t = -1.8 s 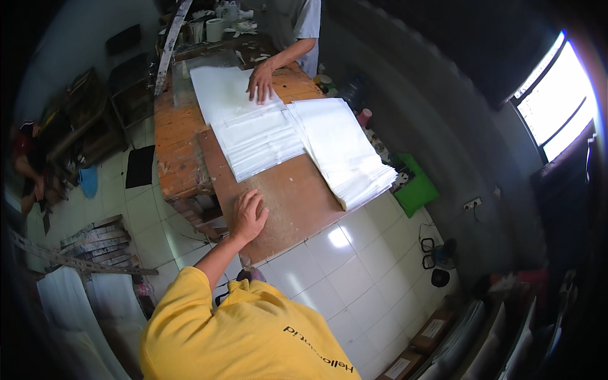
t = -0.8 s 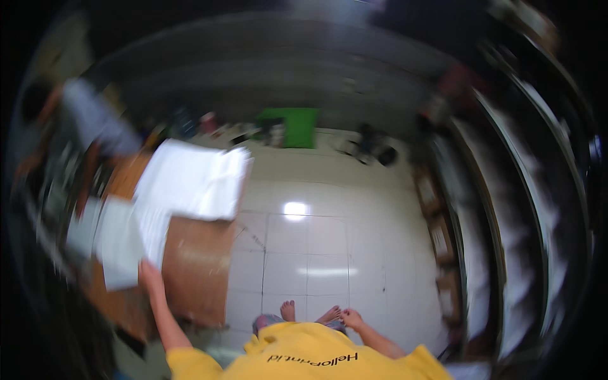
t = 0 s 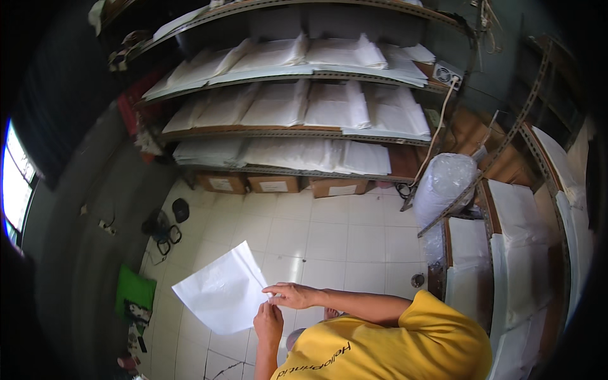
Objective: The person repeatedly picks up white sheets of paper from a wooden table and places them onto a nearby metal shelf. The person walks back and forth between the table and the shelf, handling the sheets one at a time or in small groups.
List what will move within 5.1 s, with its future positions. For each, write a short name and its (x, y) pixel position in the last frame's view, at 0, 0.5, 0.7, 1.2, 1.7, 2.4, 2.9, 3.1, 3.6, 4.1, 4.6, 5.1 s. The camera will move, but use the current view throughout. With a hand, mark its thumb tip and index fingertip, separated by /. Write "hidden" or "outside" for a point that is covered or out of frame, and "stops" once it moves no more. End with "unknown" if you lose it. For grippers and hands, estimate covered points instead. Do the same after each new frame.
translucent white plastic sheet: (223, 289) (337, 187) (351, 139) (358, 48) (396, 48) (402, 56) hidden hidden hidden hidden hidden hidden
left hand: (274, 308)/(273, 305) (330, 234)/(329, 231) (306, 218)/(305, 218) (305, 231)/(307, 234) (338, 232)/(340, 234) (334, 231)/(337, 237) (328, 252)/(330, 255) (324, 282)/(324, 286) (349, 340)/(350, 338) outside outside outside
right hand: (273, 301)/(264, 291) (352, 203)/(347, 204) (353, 160)/(349, 163) (368, 36)/(365, 36) (419, 44)/(420, 46) (430, 55)/(431, 56) (381, 35)/(379, 35) (329, 57)/(324, 58) (304, 268)/(304, 268) (232, 312)/(232, 312) (262, 307)/(263, 305) outside

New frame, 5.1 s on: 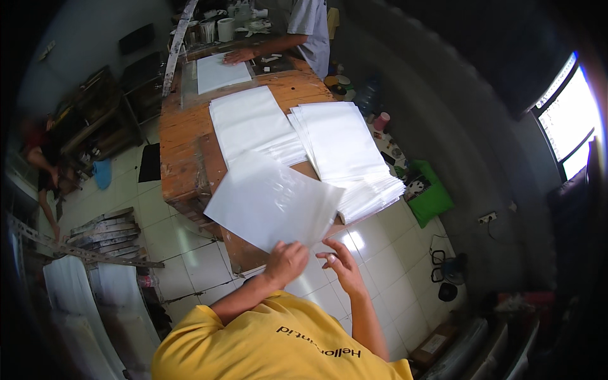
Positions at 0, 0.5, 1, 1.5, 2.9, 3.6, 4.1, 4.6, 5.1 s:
translucent white plastic sheet: (273, 202) (310, 241) (411, 324) (441, 371) (494, 360) hidden hidden hidden hidden
translucent white plastic sheet: hidden hidden hidden hidden hidden hidden hidden (288, 151) (265, 134)
left hand: (306, 254)/(303, 255) (338, 298)/(334, 295) (353, 305)/(351, 302) (306, 299)/(303, 295) (428, 334)/(424, 336) (420, 342)/(414, 345) (415, 314)/(411, 312) (317, 250)/(313, 247) (238, 175)/(231, 169)
right hand: (331, 257)/(329, 245) (352, 277)/(353, 272) (383, 342)/(383, 338) (411, 371)/(412, 368) (442, 358)/(441, 358) (425, 359)/(424, 359) (461, 336)/(462, 334) (420, 295)/(418, 295) (416, 242)/(415, 243)

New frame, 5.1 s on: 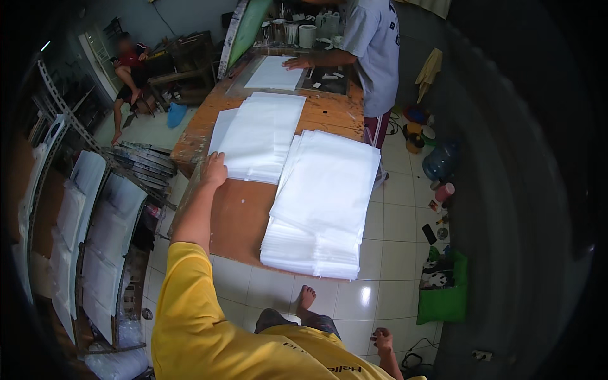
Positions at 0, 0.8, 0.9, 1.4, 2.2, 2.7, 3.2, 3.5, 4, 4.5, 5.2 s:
translucent white plastic sheet: (242, 139) (322, 309) (330, 319) outside hidden hidden hidden hidden hidden hidden hidden
translucent white plastic sheet: hidden hidden hidden hidden hidden hidden hidden hidden hidden (226, 130) (215, 157)
left hand: (221, 166)/(219, 158) (309, 317)/(304, 318) (313, 331)/(308, 332) outside outside outside outside outside outside (252, 354)/(252, 351) (214, 192)/(209, 175)
right hand: (377, 331)/(376, 330) (344, 328)/(345, 323) (337, 336)/(339, 330) outside unknown

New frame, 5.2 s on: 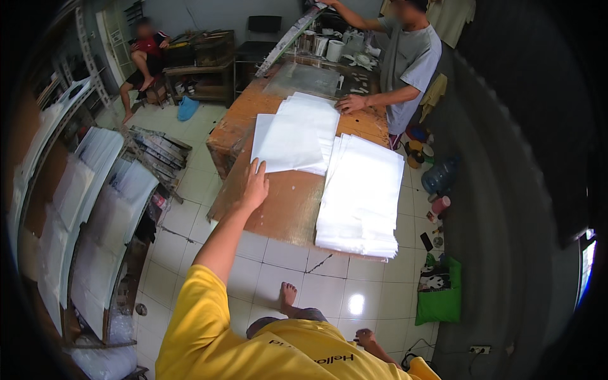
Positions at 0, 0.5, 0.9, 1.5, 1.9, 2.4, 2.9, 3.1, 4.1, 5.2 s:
translucent white plastic sheet: (285, 143) (297, 164) (313, 293) outside outside hidden hidden hidden hidden hidden
translucent white plastic sheet: hidden hidden hidden hidden hidden hidden hidden hidden (305, 97) (254, 132)
left hand: (265, 179)/(263, 163) (290, 205)/(288, 207) (313, 337)/(308, 338) (293, 377)/(290, 372) (263, 374)/(258, 373) outside outside outside (227, 328)/(226, 325) (276, 167)/(273, 152)
right hand: (356, 331)/(356, 331) (345, 292)/(343, 292) (330, 332)/(334, 329) outside unknown

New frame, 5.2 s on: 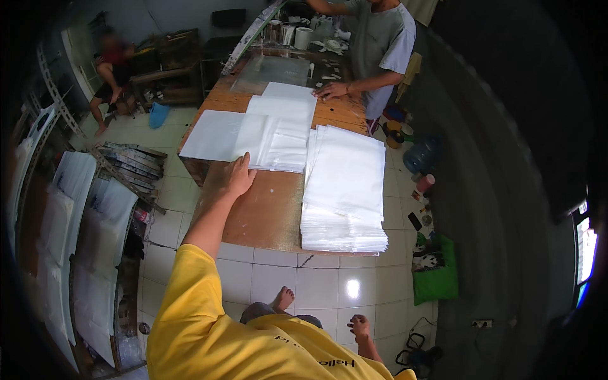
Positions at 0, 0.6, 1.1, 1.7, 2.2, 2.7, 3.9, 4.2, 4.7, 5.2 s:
translucent white plastic sheet: (226, 137) (245, 157) (304, 335) outside hidden hidden hidden hidden hidden hidden
left hand: (253, 170)/(249, 154) (267, 181)/(267, 179) (288, 354)/(285, 352) outside outside outside (246, 366)/(244, 362) (215, 344)/(215, 342) (222, 307)/(224, 303) (242, 219)/(240, 209)
right hand: (353, 318)/(353, 316) (342, 327)/(341, 326) (313, 338)/(320, 332) outside unknown

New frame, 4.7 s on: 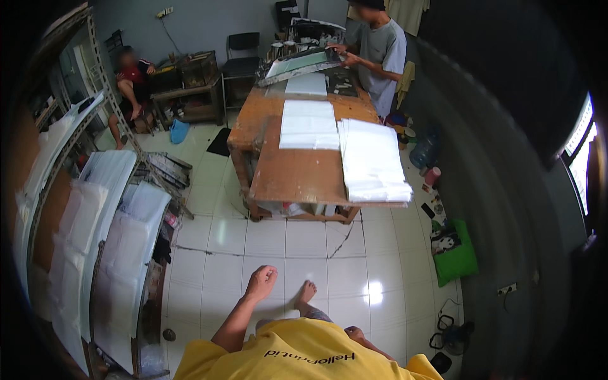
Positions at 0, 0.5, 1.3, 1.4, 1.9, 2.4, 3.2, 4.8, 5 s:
translucent white plastic sheet: (306, 84) (306, 84) (290, 137) (287, 137) (324, 196) (334, 323) hidden hidden hidden
left hand: (275, 273)/(275, 271) (291, 187)/(288, 180) (283, 157)/(280, 147) (278, 158)/(276, 156) (327, 225)/(319, 228) (308, 326)/(300, 323) outside outside/(264, 377) (256, 349)/(254, 347)
right hand: (345, 330)/(346, 330) (366, 271)/(365, 271) (372, 289)/(371, 290) (372, 288)/(372, 289) (356, 248)/(352, 248) (333, 348)/(334, 343) unknown

